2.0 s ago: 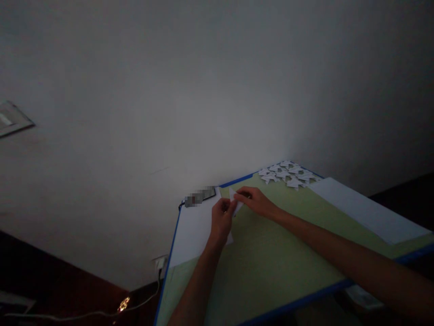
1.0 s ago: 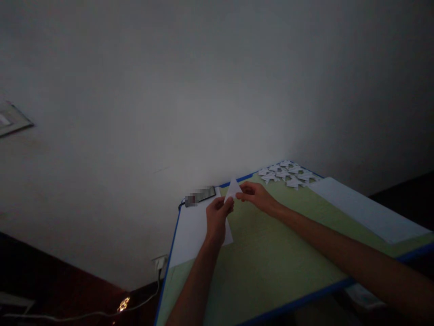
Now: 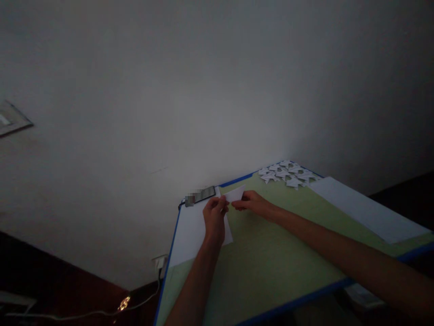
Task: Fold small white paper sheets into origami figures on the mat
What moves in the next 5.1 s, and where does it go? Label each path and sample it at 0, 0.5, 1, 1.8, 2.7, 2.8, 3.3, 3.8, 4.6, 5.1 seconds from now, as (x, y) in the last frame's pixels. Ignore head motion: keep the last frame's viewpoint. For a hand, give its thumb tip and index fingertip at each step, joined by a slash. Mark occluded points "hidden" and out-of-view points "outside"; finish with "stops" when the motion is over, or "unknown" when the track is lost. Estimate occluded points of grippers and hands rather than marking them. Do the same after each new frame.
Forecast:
left hand: (226, 196)/(225, 204) (232, 198)/(232, 203) (231, 201)/(232, 204) (228, 203)/(230, 206) (219, 197)/(220, 200) (226, 196)/(227, 201) (225, 195)/(227, 204) (223, 194)/(226, 203) (234, 198)/(233, 202) (233, 199)/(234, 204)

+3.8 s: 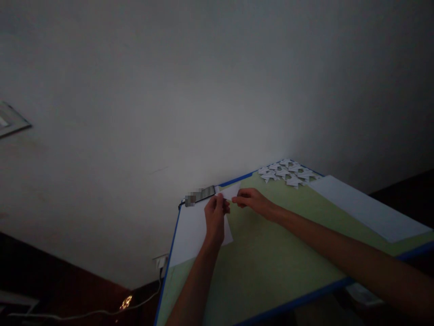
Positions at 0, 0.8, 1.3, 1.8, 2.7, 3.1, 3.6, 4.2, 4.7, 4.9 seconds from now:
small folded white paper: (231, 191) (233, 189) (233, 189) (231, 189) (228, 189) (223, 204) (224, 206) (227, 191) stops
left hand: (223, 193)/(226, 202) (234, 197)/(234, 201) (234, 198)/(234, 203) (231, 198)/(231, 203) (222, 192)/(227, 199) (210, 193)/(218, 199) (216, 193)/(223, 199) (227, 193)/(229, 196) (228, 193)/(231, 193) (229, 194)/(230, 193)
right hand: (231, 199)/(238, 203) (233, 197)/(235, 199) (234, 197)/(239, 199) (237, 193)/(241, 195) (239, 189)/(241, 192) (233, 202)/(236, 204) (228, 206)/(229, 207) (234, 193)/(232, 194) (232, 194)/(230, 193) (233, 195)/(231, 188)

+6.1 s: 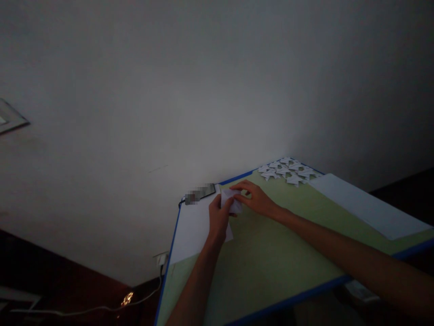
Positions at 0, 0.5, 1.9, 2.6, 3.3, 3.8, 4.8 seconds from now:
right hand: (235, 196)/(229, 189) (237, 197)/(233, 192) (236, 194)/(231, 193) (237, 188)/(234, 183) (233, 197)/(229, 194) (233, 197)/(230, 196) (235, 194)/(232, 193)

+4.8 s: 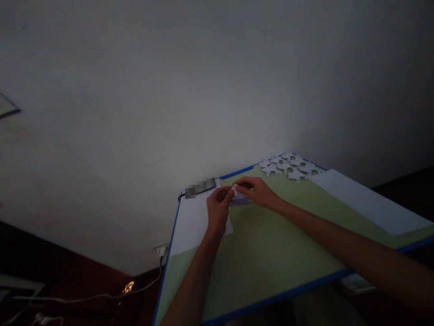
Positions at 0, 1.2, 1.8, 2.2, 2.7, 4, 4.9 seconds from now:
small folded white paper: (239, 196) (239, 196) (239, 196) (239, 196) (240, 197) (229, 193) (234, 197)
left hand: (235, 190)/(232, 188) (241, 193)/(237, 190) (242, 195)/(237, 192) (242, 196)/(237, 191) (238, 191)/(236, 192) (221, 187)/(220, 186) (231, 190)/(230, 189)

